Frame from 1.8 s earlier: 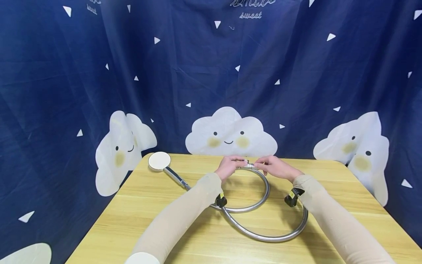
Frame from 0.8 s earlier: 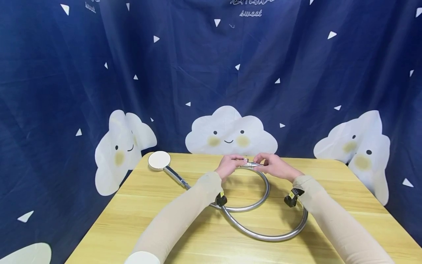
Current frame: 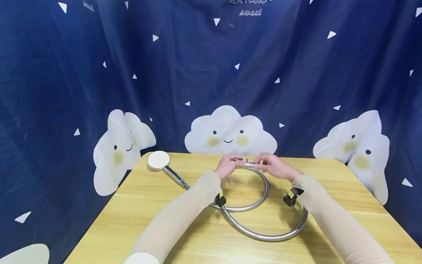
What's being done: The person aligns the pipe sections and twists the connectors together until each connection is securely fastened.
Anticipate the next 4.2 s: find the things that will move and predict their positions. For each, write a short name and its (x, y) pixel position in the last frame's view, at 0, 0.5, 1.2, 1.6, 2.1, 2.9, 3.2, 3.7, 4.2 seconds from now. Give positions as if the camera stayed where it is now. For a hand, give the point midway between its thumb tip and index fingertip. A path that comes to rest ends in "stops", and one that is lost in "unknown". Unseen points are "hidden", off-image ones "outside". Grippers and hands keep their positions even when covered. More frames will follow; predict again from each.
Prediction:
small chrome angle valve: (244, 162) (244, 162) (244, 161) (244, 162) (245, 161) (247, 160) (251, 159) (257, 159) (262, 157)
right hand: (254, 167) (254, 166) (253, 167) (254, 168) (254, 167) (257, 165) (260, 166) (266, 164) (271, 165)

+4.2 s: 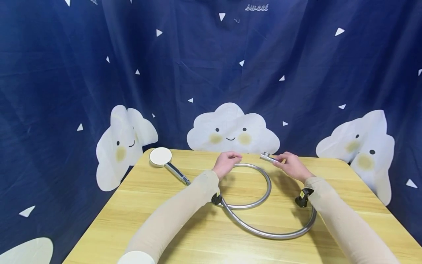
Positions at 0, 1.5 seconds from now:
small chrome angle valve: (265, 155) (266, 165)
right hand: (274, 163) (274, 172)

